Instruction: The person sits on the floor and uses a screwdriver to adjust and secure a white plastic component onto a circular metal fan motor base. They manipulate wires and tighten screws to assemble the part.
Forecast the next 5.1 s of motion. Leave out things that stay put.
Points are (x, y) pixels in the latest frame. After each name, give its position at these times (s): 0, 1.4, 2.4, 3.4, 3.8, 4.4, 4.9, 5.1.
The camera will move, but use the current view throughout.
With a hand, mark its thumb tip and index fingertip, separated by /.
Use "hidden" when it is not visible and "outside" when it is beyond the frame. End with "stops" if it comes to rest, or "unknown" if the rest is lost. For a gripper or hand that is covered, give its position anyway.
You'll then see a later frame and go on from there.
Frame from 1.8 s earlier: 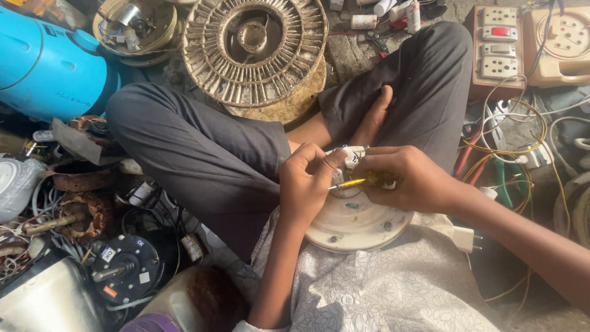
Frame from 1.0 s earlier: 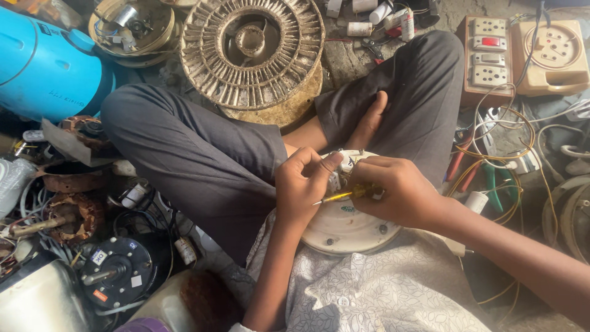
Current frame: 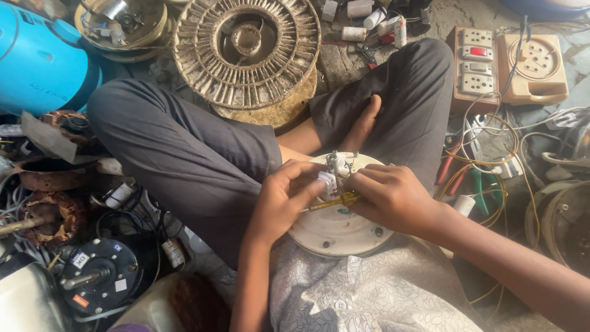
yellow screwdriver: (339, 200) (345, 210) (361, 189) (361, 174) (372, 181) (361, 176) stops
left hand: (325, 184)/(325, 170) (337, 196)/(329, 170) (340, 201)/(328, 167) (343, 197)/(344, 189) (340, 190)/(335, 185) (344, 193)/(341, 183) (341, 189)/(334, 185) (340, 194)/(321, 175)
right hand: (351, 206)/(351, 190) (354, 210)/(354, 194) (361, 198)/(359, 187) (361, 194)/(354, 185) (362, 194)/(360, 187) (361, 188)/(352, 173) (357, 190)/(355, 181) (359, 185)/(355, 177)

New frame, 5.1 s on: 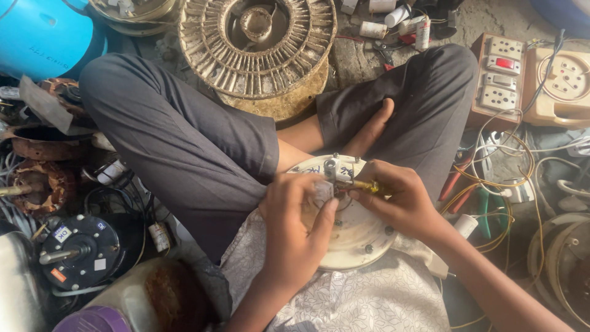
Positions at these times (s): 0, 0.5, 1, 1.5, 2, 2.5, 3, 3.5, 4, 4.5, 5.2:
cream round fan motor: (343, 214) (338, 210) (344, 217) (334, 194) (333, 162) (336, 166) (335, 168) (326, 183) (328, 213) (335, 213) (340, 206)
yellow screwdriver: (363, 185) (368, 178) (413, 164) (425, 144) (400, 151) (388, 138) (377, 132) (370, 156) (371, 225) (343, 241) (272, 220)
white plastic terminal block: (323, 191) (323, 188) (330, 192) (332, 150) (338, 124) (340, 126) (339, 127) (333, 140) (326, 176) (325, 186) (327, 188)
left hand: (334, 201)/(316, 180) (328, 204)/(315, 180) (338, 172)/(349, 161) (347, 122)/(353, 144) (355, 99)/(355, 125) (360, 100)/(359, 129) (358, 101)/(358, 128) (352, 112)/(352, 137) (342, 151)/(350, 170) (343, 163)/(349, 175) (344, 164)/(350, 176)
right hand: (355, 193)/(353, 185) (358, 188)/(354, 182) (396, 166)/(387, 162) (414, 144)/(397, 147) (403, 165)/(396, 135) (393, 148)/(386, 126) (393, 146)/(384, 130) (388, 182)/(366, 154) (374, 256)/(362, 219) (370, 300)/(347, 273) (314, 291)/(300, 255)

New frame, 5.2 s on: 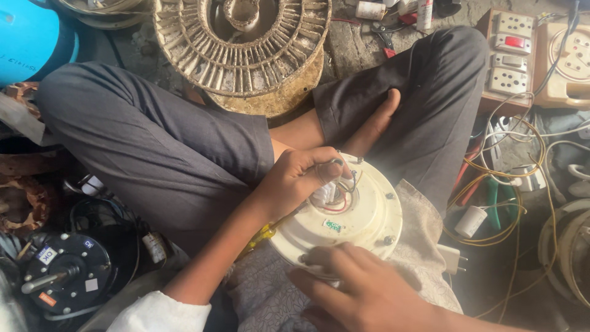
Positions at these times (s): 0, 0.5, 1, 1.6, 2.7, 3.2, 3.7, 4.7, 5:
cream round fan motor: (338, 214) (341, 217) (327, 209) (328, 169) (332, 167) (331, 167) (324, 195) (310, 207) (308, 208)
yellow screwdriver: (262, 235) (245, 275) (361, 196) (382, 107) (341, 112) (332, 121) (338, 148) (453, 231) (368, 242)
white plastic terminal block: (323, 195) (320, 197) (325, 162) (322, 125) (323, 126) hidden hidden (304, 182) (301, 184)
left hand: (341, 168)/(348, 179) (335, 171)/(350, 178) (342, 133)/(346, 146) (341, 90)/(342, 110) (338, 91)/(342, 111) (339, 89)/(344, 114) (298, 123)/(303, 123) (318, 226)/(311, 223) (307, 222)/(295, 209)
right hand: (312, 312)/(295, 275) (271, 277)/(263, 257) (357, 196)/(335, 168) (353, 123)/(350, 113) (345, 132)/(343, 106) (341, 137)/(332, 112) (337, 166)/(331, 140) (398, 224)/(411, 208) (353, 235)/(357, 220)

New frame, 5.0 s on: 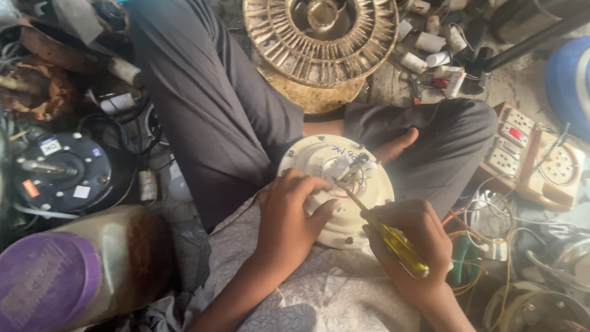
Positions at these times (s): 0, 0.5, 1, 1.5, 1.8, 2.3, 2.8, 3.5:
cream round fan motor: (336, 192) (349, 198) (356, 158) (394, 159) (394, 163) (428, 147) (394, 152) (273, 249)
yellow screwdriver: (387, 234) (455, 232) (485, 153) (508, 197) (513, 187) (478, 142) (449, 148) (468, 170)
white plastic terminal block: (338, 170) (356, 164) (383, 127) (405, 127) (422, 126) (460, 126) (433, 125) (293, 195)
left hand: (331, 204)/(325, 189) (379, 150)/(376, 147) (419, 123)/(398, 125) (445, 160)/(424, 144) (462, 155)/(438, 142) (457, 76)/(433, 107) (404, 30)/(397, 87) (210, 130)/(248, 172)
right hand: (369, 228)/(382, 214) (421, 202)/(432, 196) (479, 144)/(487, 137) (497, 182)/(510, 179) (514, 179)/(513, 172) (460, 148)/(446, 137) (422, 156)/(414, 148) (422, 166)/(470, 137)

